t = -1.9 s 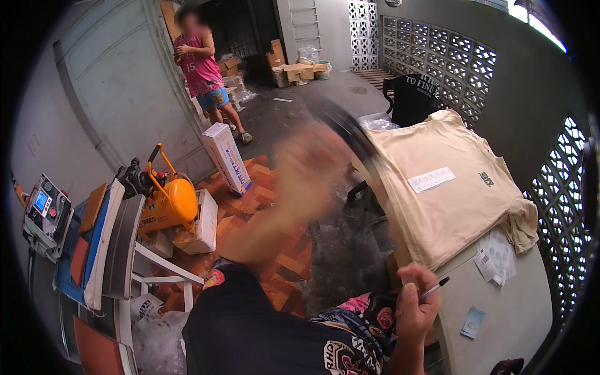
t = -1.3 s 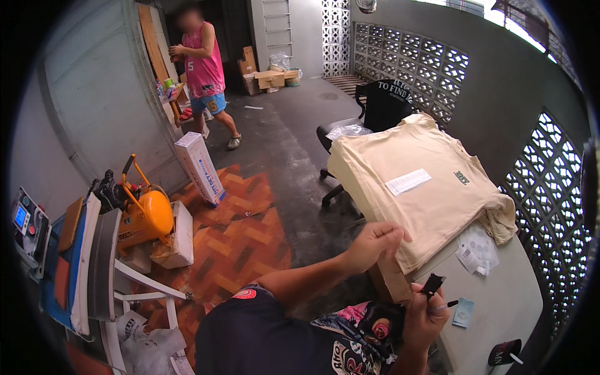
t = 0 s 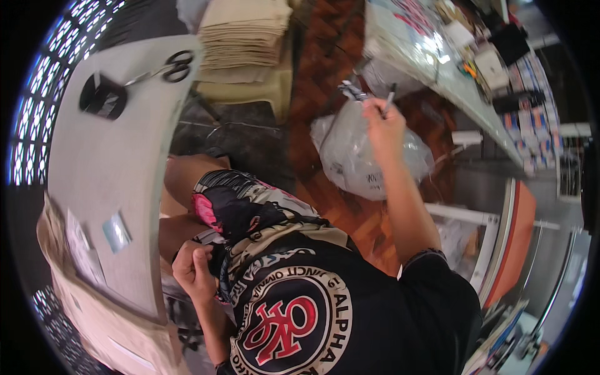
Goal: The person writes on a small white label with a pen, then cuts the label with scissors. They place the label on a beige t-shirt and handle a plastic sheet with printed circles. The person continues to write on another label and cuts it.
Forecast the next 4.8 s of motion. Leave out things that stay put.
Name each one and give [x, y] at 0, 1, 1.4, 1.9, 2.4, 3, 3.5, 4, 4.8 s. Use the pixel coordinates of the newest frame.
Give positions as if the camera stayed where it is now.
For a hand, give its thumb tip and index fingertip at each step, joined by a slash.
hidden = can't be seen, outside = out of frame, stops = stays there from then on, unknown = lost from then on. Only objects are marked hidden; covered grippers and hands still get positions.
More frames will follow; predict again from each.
ballpoint pen with black ends: [388, 101] [345, 118] [323, 127] [185, 238] [190, 197] [134, 230] [208, 220] [159, 222] [159, 229]
small white paper label: [78, 234] [78, 234] [78, 234] [78, 234] [182, 242] [197, 254] [161, 248] [164, 250] [158, 242]
plastic sheets with printed circles: [89, 262] [89, 262] [89, 262] [89, 262] [123, 256] [116, 252] stops
left hand: [202, 246]/[212, 250] [309, 205]/[304, 203] [239, 263]/[231, 256] [165, 265]/[144, 260] [222, 252]/[182, 248] [197, 270]/[184, 266] [214, 251]/[195, 246] [207, 264]/[197, 275] [200, 260]/[194, 269]
right hand: [364, 111]/[361, 112] [415, 140]/[415, 142] [320, 129]/[319, 130] [181, 250]/[176, 244] [187, 206]/[170, 207] [134, 236]/[121, 233] [203, 239]/[203, 236] [159, 242]/[160, 237] [159, 242]/[156, 237]

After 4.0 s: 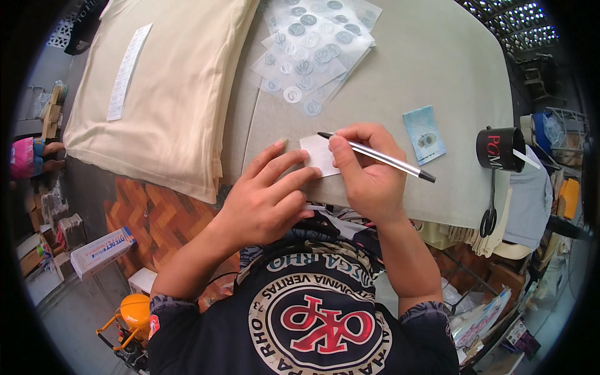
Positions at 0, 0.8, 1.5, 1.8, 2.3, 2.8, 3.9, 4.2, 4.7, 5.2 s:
ballpoint pen with black ends: [377, 157] [374, 163] [379, 160] [383, 157] [383, 157] [397, 152] [394, 155] [397, 152] [401, 152] [412, 149]
small white paper label: [328, 154] [342, 146] [348, 143] [351, 140] stops
left hand: [308, 215]/[290, 201] [319, 211]/[300, 199] [325, 206]/[306, 193] [327, 204]/[309, 191] [330, 202]/[312, 188] [329, 201]/[311, 188] stops
right hand: [341, 147]/[345, 146] [336, 141]/[351, 145] [342, 135]/[354, 144] [347, 133]/[358, 142] [347, 132]/[359, 140] [360, 129]/[372, 139] [359, 131]/[369, 140] [361, 128]/[372, 137] [366, 126]/[377, 140] [377, 125]/[388, 135]

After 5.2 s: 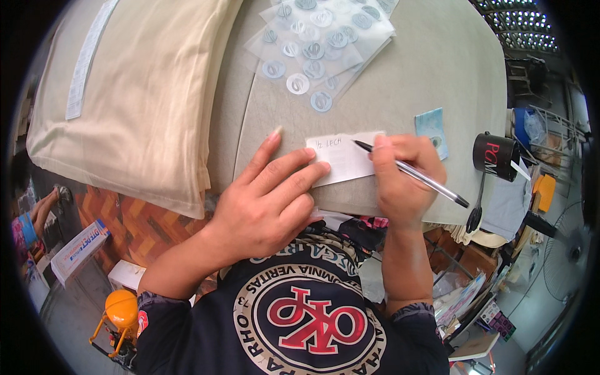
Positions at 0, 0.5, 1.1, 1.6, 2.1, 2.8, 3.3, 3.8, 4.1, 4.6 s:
left hand: [306, 219]/[293, 208] [306, 220]/[292, 208] [305, 219]/[291, 208] [307, 217]/[291, 208] [328, 218]/[311, 212] [324, 220]/[309, 214] [322, 220]/[309, 213] unknown
right hand: [374, 139]/[384, 153] [366, 141]/[377, 155] [382, 141]/[393, 156] [380, 146]/[391, 152] [377, 145]/[390, 159] [376, 144]/[387, 157] [380, 142]/[390, 158] [383, 140]/[392, 157] [385, 140]/[395, 157] [392, 144]/[401, 159]

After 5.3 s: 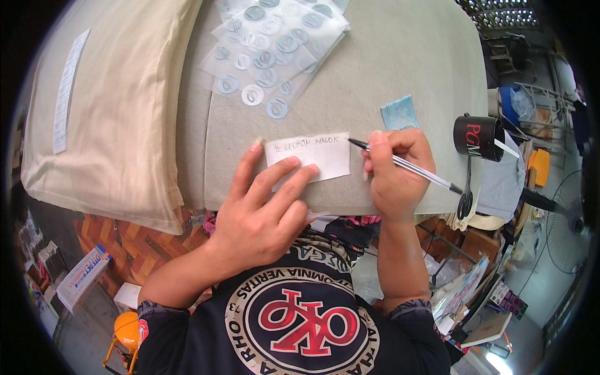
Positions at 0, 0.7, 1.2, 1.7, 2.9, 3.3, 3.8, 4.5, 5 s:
ballpoint pen with black ends: [406, 165] [354, 184] [356, 183] [358, 182] [357, 189] [353, 185] stops
small white paper label: [308, 158] [316, 150] stops
left hand: [300, 220]/[285, 217] [293, 228]/[275, 222] [289, 225]/[273, 221] stops
right hand: [371, 137]/[376, 148] [313, 163]/[327, 161] [313, 161]/[330, 166] [317, 156]/[336, 165] [314, 158]/[334, 170] [312, 159]/[330, 170] stops

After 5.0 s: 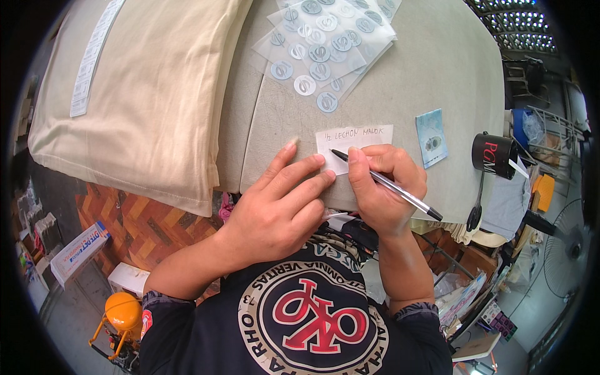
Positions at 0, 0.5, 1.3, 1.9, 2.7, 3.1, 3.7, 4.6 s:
right hand: [350, 154]/[367, 167] [350, 154]/[366, 167] [360, 154]/[373, 165] [347, 159]/[365, 167] [362, 153]/[378, 164] stops

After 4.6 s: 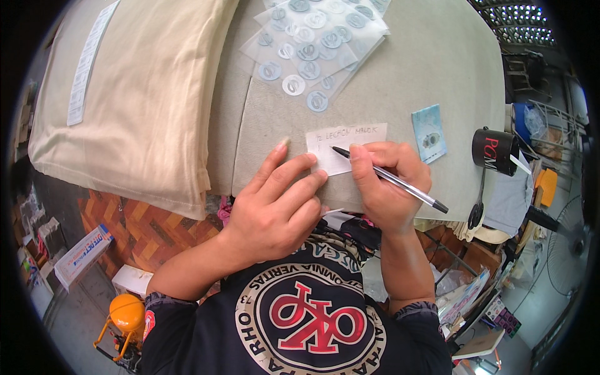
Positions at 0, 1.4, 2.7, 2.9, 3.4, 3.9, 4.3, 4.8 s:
right hand: [351, 151]/[368, 159] [360, 148]/[372, 160] [359, 148]/[371, 160] [360, 148]/[372, 161] [363, 147]/[376, 162] [362, 146]/[376, 159] [363, 144]/[376, 157] [367, 145]/[380, 161]

